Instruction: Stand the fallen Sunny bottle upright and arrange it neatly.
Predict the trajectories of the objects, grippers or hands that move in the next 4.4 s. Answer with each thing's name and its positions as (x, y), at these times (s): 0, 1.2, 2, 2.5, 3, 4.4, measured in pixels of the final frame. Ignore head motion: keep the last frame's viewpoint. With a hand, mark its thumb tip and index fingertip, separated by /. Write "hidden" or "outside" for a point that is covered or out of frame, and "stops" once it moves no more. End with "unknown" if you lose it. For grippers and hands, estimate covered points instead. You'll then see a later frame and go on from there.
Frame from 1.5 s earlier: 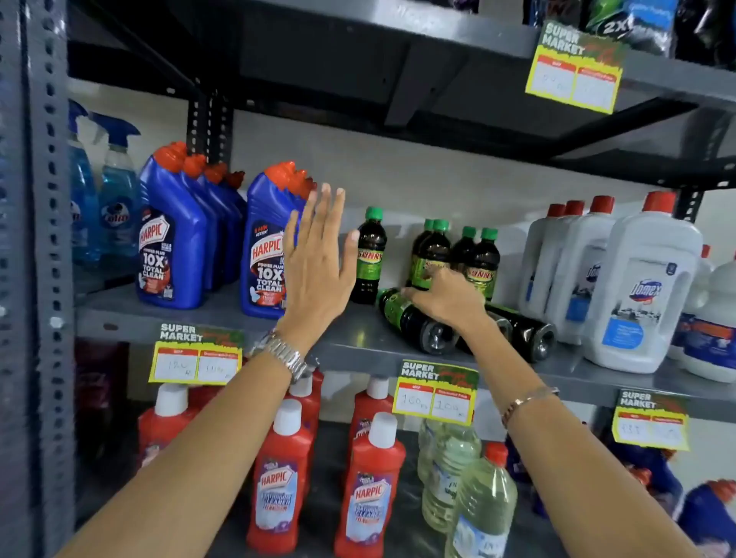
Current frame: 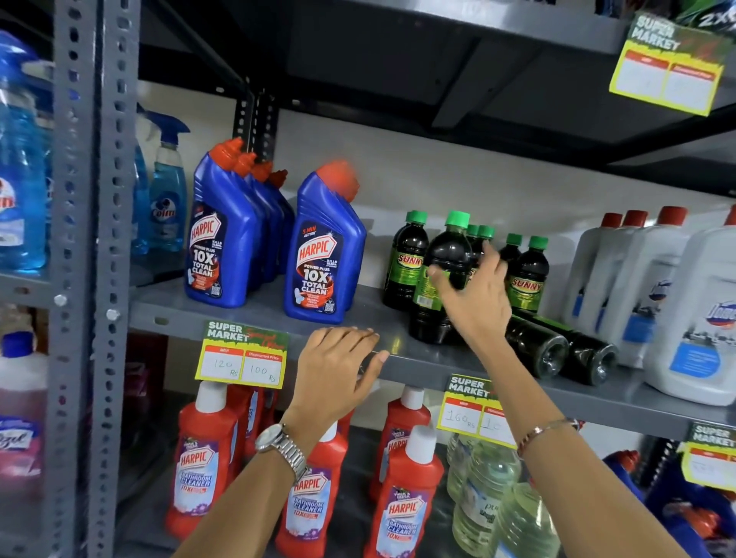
dark Sunny bottle with green cap: (532, 343) (532, 343) (532, 343) (512, 332) (507, 327) (517, 298)
left hand: (382, 348)/(374, 337) (383, 349)/(372, 338) (380, 349)/(370, 340) (489, 372)/(474, 355) (478, 373)/(464, 359) (480, 375)/(462, 361)
right hand: (430, 266)/(487, 239) (440, 246)/(460, 226) (443, 248)/(456, 231) (495, 321)/(521, 316) (506, 307)/(521, 298) (528, 262)/(531, 244)

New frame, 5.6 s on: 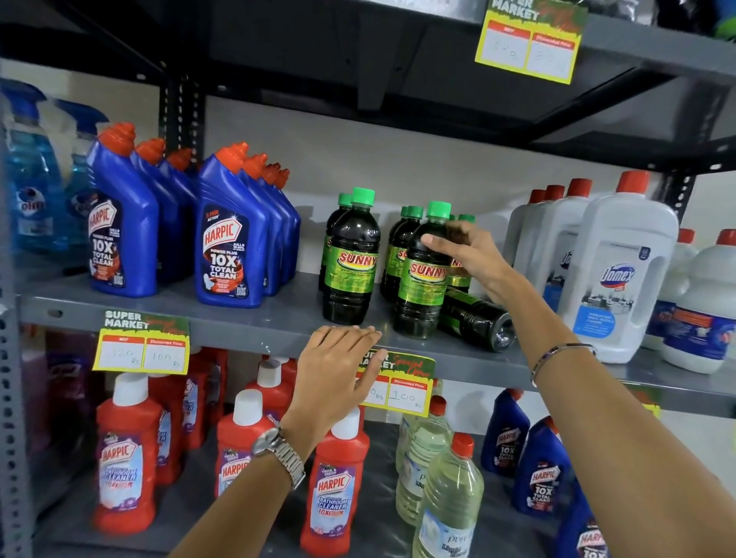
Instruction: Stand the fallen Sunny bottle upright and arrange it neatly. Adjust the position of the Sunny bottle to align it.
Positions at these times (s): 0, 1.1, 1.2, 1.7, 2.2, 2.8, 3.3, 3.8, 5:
dark Sunny bottle with green cap: (474, 319) (485, 318) (487, 307) (508, 286) (506, 287) (504, 285) (502, 285) (500, 285) (493, 280)
left hand: (381, 349)/(376, 336) (443, 362)/(436, 344) (445, 361)/(437, 344) (445, 361)/(438, 344) (446, 362)/(438, 346) (447, 362)/(438, 346) (447, 361)/(438, 345) (442, 323)/(429, 307) (437, 326)/(408, 290)
right hand: (423, 238)/(435, 226) (466, 302)/(484, 295) (475, 296)/(498, 286) (476, 302)/(507, 279) (500, 247)/(512, 230) (499, 247)/(503, 230) (501, 258)/(504, 239) (493, 284)/(518, 247) (471, 334)/(491, 299)

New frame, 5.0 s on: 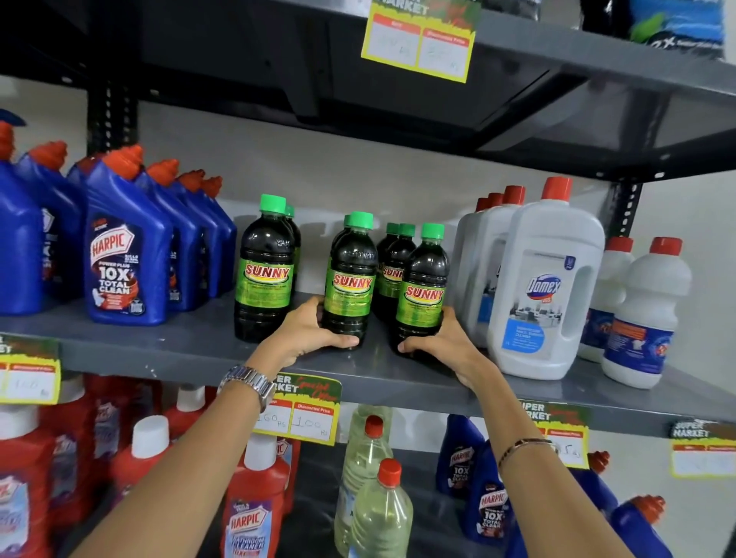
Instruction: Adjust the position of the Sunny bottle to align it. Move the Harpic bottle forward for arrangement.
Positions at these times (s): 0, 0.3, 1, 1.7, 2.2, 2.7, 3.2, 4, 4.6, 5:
dark Sunny bottle with green cap: (265, 272) (265, 272) (269, 267) (253, 267) (252, 267) (251, 267) (253, 268) (245, 269) stops
blue Harpic bottle: (16, 230) (16, 230) (16, 230) (16, 230) (16, 230) (16, 230) (16, 230) outside outside outside
blue Harpic bottle: (127, 244) (127, 244) (127, 244) (127, 244) (127, 244) (127, 244) (127, 244) (164, 249) (170, 248) (170, 248)
left hand: (359, 343)/(336, 303) (359, 342)/(324, 294) (285, 327)/(248, 282) (264, 323)/(237, 277) (262, 324)/(236, 276) (261, 323)/(233, 277) (262, 327)/(217, 267) (36, 293)/outside (11, 259)/outside (316, 271)/(302, 233)
right hand: (397, 350)/(424, 311) (397, 351)/(424, 314) (318, 327)/(362, 309) (304, 327)/(350, 305) (306, 328)/(350, 306) (307, 335)/(350, 307) (307, 337)/(355, 311) (102, 300)/(168, 278) (141, 283)/(169, 263) (470, 317)/(490, 302)

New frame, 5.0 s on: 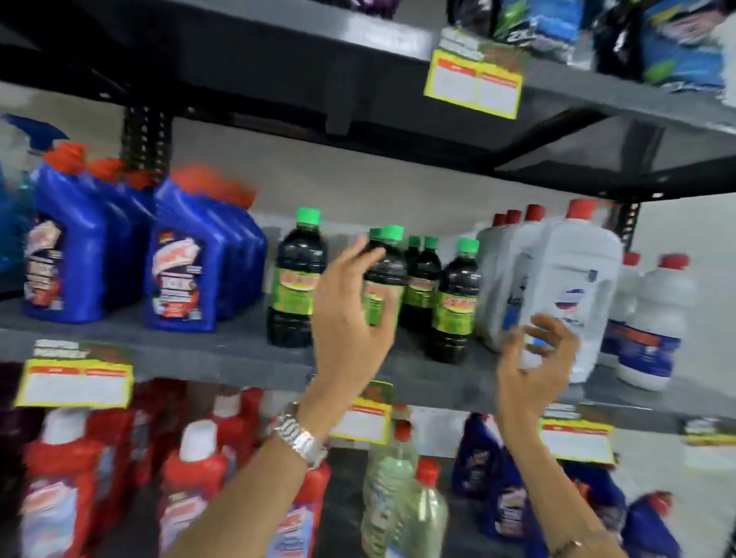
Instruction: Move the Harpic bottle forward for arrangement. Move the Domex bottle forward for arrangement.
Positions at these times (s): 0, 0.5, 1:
left hand: (390, 284)/(378, 250) (584, 358)/(535, 303) (572, 357)/(537, 298)
right hand: (521, 326)/(537, 312) (644, 373)/(689, 361) (643, 364)/(679, 362)

